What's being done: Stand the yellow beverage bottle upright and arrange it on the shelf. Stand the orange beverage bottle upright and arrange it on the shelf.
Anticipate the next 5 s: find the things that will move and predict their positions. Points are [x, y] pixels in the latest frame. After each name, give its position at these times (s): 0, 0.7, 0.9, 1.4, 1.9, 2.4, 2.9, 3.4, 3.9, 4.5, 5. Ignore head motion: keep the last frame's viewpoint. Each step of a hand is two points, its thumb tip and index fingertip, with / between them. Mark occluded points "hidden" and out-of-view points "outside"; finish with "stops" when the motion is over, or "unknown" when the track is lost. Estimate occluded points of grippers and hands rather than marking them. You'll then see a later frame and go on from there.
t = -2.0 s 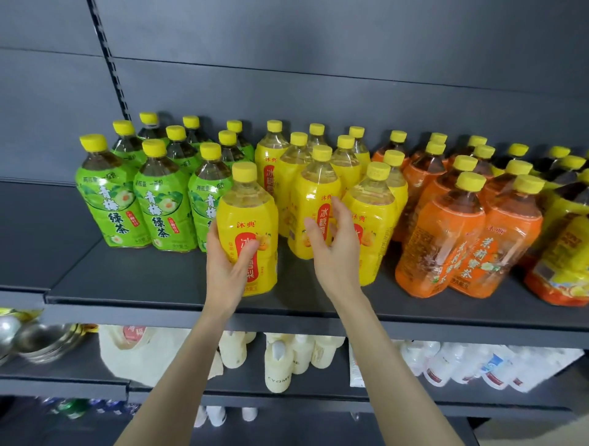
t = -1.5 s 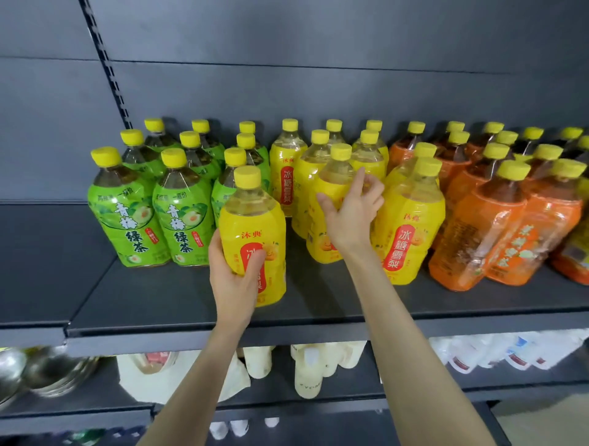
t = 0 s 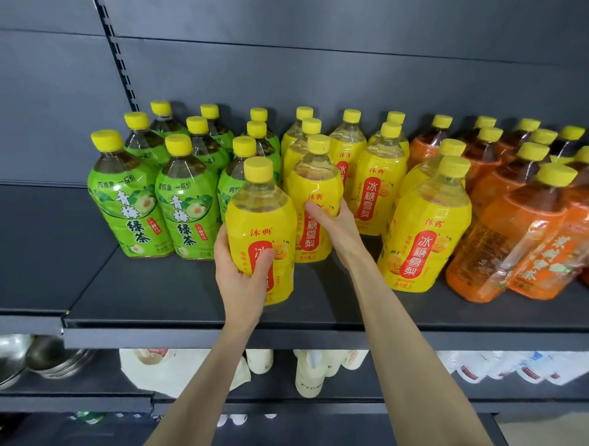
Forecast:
yellow pear drink bottle: [261, 235] [264, 235] [264, 235] [322, 239] [356, 226] [356, 215] [357, 210] [351, 207] [349, 205] [347, 213] [347, 213]
yellow pear drink bottle: [426, 230] [426, 230] [426, 230] [423, 232] [423, 230] [419, 223] [417, 213] [406, 207] [403, 205] [402, 212] [402, 212]
yellow pear drink bottle: [426, 180] [426, 180] [426, 180] [426, 180] [426, 180] [426, 180] [426, 180] [426, 180] [426, 180] [426, 180] [393, 162]
yellow pear drink bottle: [378, 182] [378, 182] [378, 182] [378, 182] [378, 182] [378, 182] [378, 182] [378, 182] [378, 182] [378, 182] [361, 150]
left hand: [267, 244]/[230, 222] [269, 243]/[233, 221] [268, 240]/[233, 221] [336, 245]/[297, 221] [379, 233]/[334, 204] [379, 222]/[339, 199] [372, 221]/[343, 199] [365, 214]/[335, 199] [363, 217]/[338, 190] [382, 141]/[362, 135] [373, 128]/[365, 121]
right hand: [297, 200]/[321, 188] [291, 200]/[317, 183] [307, 205]/[331, 188] [408, 229]/[470, 210] [421, 225]/[462, 192] [419, 208]/[450, 182] [413, 198]/[431, 180] [402, 196]/[419, 177] [397, 206]/[429, 180] [438, 151]/[455, 134] [405, 131]/[407, 122]

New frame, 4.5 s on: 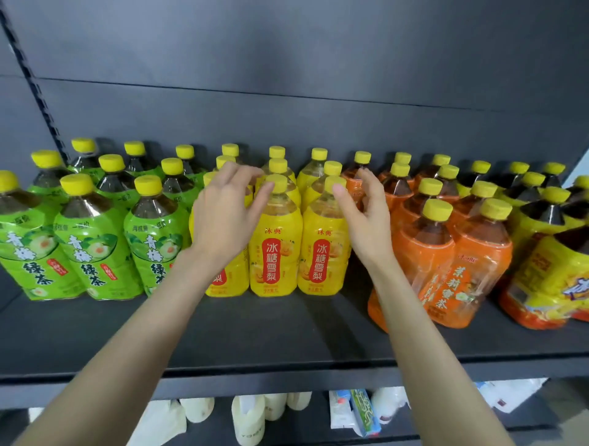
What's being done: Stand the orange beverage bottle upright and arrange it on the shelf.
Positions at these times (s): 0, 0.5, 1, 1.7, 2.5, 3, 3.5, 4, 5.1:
left hand: [271, 178]/[260, 171] [287, 162]/[284, 156] [286, 163]/[282, 156] [288, 158]/[280, 156] [273, 264]/[256, 219] [271, 258]/[257, 216] [258, 265]/[211, 234] [238, 257]/[193, 240] [384, 268]/[379, 262]
right hand: [334, 185]/[357, 168] [318, 165]/[326, 156] [315, 161]/[320, 155] [316, 157]/[320, 155] [322, 215]/[343, 207] [325, 221]/[333, 210] [293, 258]/[346, 232] [280, 261]/[352, 239] [475, 268]/[461, 268]

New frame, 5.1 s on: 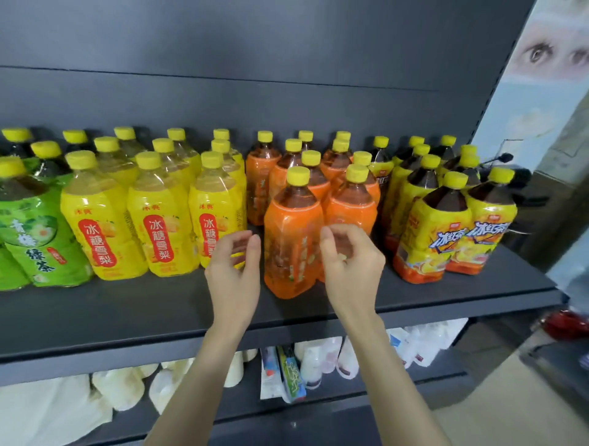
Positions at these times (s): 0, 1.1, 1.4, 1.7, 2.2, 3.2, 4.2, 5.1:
orange tea bottle: [294, 238] [310, 234] [310, 232] [304, 237] [328, 236] [332, 234] [324, 229] [321, 221]
orange tea bottle: [350, 223] [363, 231] [363, 228] [364, 230] [375, 230] [381, 230] [382, 224] [382, 224]
orange tea bottle: [315, 182] [315, 182] [315, 182] [315, 182] [315, 182] [303, 187] [274, 213] [273, 210]
left hand: [253, 236]/[253, 231] [320, 234]/[282, 218] [320, 232]/[282, 213] [311, 235]/[277, 216] [335, 232]/[302, 216] [303, 181]/[290, 170] [274, 149]/[278, 144] [300, 143]/[296, 135]
right hand: [328, 228]/[323, 230] [367, 230]/[387, 207] [366, 228]/[388, 206] [363, 227]/[389, 203] [378, 227]/[396, 204] [383, 224]/[413, 204] [323, 177]/[331, 166] [321, 171]/[334, 163]

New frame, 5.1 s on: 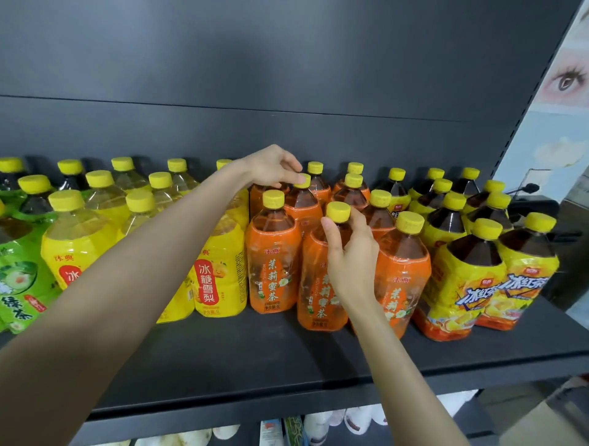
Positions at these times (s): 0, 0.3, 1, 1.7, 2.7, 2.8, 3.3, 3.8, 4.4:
orange tea bottle: [327, 271] [327, 269] [324, 256] [320, 246] [340, 217] stops
orange tea bottle: [398, 276] [398, 276] [398, 276] [398, 276] [363, 286] [346, 283] [335, 277] stops
orange tea bottle: [272, 257] [272, 257] [272, 257] [273, 257] [289, 260] stops
orange tea bottle: [378, 222] [378, 222] [378, 222] [378, 222] [378, 222] [378, 222] [377, 253] [379, 250] [384, 252]
orange tea bottle: [302, 207] [301, 206] [276, 203] [281, 203] stops
orange tea bottle: [352, 199] [352, 199] [352, 199] [352, 199] [352, 199] [352, 199] [352, 199] [351, 204] [370, 205]
left hand: [306, 181]/[302, 170] [309, 186]/[302, 177] [282, 184]/[281, 174] [293, 232]/[288, 180] [375, 307]/[335, 252] [358, 301]/[321, 250] [358, 256]/[318, 213] [365, 180]/[348, 182] [383, 175]/[368, 184]
right hand: [328, 216]/[343, 204] [328, 216]/[342, 205] [324, 204]/[337, 196] [313, 207]/[333, 184] [380, 264]/[383, 238] [375, 259]/[375, 236] [378, 237]/[397, 212] [378, 223]/[388, 204] [386, 225]/[399, 207]

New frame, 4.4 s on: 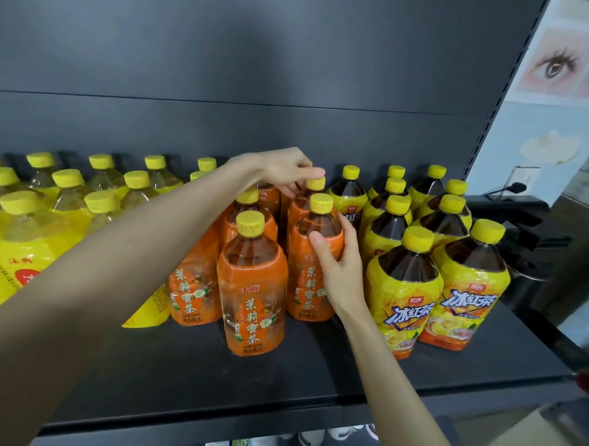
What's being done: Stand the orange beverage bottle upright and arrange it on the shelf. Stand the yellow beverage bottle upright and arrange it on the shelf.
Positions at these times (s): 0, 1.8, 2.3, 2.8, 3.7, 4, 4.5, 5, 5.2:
orange tea bottle: [252, 289] [254, 260] stops
orange tea bottle: [195, 271] [187, 259] [187, 258] [191, 261] [198, 258] [195, 259] [189, 261] stops
orange tea bottle: [314, 261] [311, 257] [309, 256] [312, 255] [314, 255] [311, 255] [307, 251] stops
left hand: [322, 173]/[311, 183] [252, 282]/[217, 236] [252, 281]/[220, 237] [211, 291]/[155, 265] [209, 290]/[168, 268] [195, 291]/[162, 267] [274, 300]/[273, 293] [427, 320]/[369, 288] [449, 312]/[375, 272]
right hand: [311, 232]/[335, 210] [322, 233]/[329, 231] [314, 232]/[331, 224] [256, 288]/[344, 259] [250, 277]/[340, 257] [256, 279]/[339, 255] [376, 301]/[375, 291] [498, 314]/[491, 309] [496, 301]/[502, 292]

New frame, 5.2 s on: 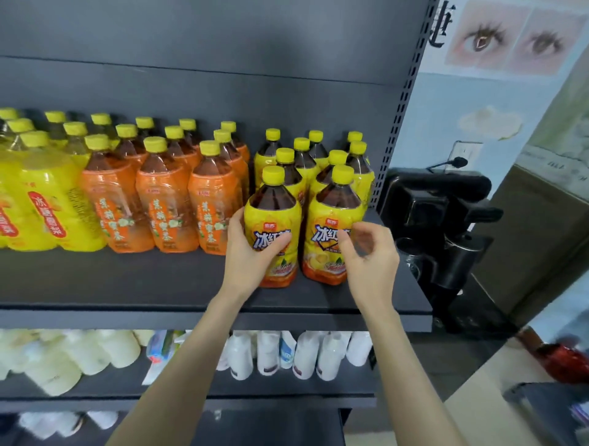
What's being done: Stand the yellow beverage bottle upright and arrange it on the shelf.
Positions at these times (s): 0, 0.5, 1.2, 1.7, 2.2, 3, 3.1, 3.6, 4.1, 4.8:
yellow-label iced black tea bottle: [272, 231] [289, 232] [276, 236] [223, 230] [225, 229] [226, 229] [227, 228] [241, 227] [260, 221] [266, 218]
yellow-label iced black tea bottle: [332, 229] [354, 229] stops
yellow-label iced black tea bottle: [288, 178] [288, 178] [288, 178] [279, 203] [265, 194] [255, 186] [254, 185] [241, 162] stops
yellow-label iced black tea bottle: [305, 166] [305, 166] [305, 166] [305, 166] [305, 166] [305, 166] [305, 166] [305, 166] [301, 181] [300, 174]
left hand: [292, 233]/[252, 206] [305, 237]/[274, 217] [283, 236]/[256, 215] [221, 229]/[199, 214] [219, 232]/[198, 214] [220, 232]/[199, 214] [220, 231]/[199, 213] [238, 231]/[211, 210] [262, 224]/[231, 207] [270, 222]/[240, 205]
right hand: [339, 230]/[350, 224] [348, 233]/[376, 215] [337, 231]/[342, 222] [272, 203]/[309, 186] [254, 200]/[295, 192] [258, 195]/[287, 194] [258, 196]/[288, 194] [287, 171]/[300, 165] [287, 155]/[302, 134] [298, 138]/[303, 116]

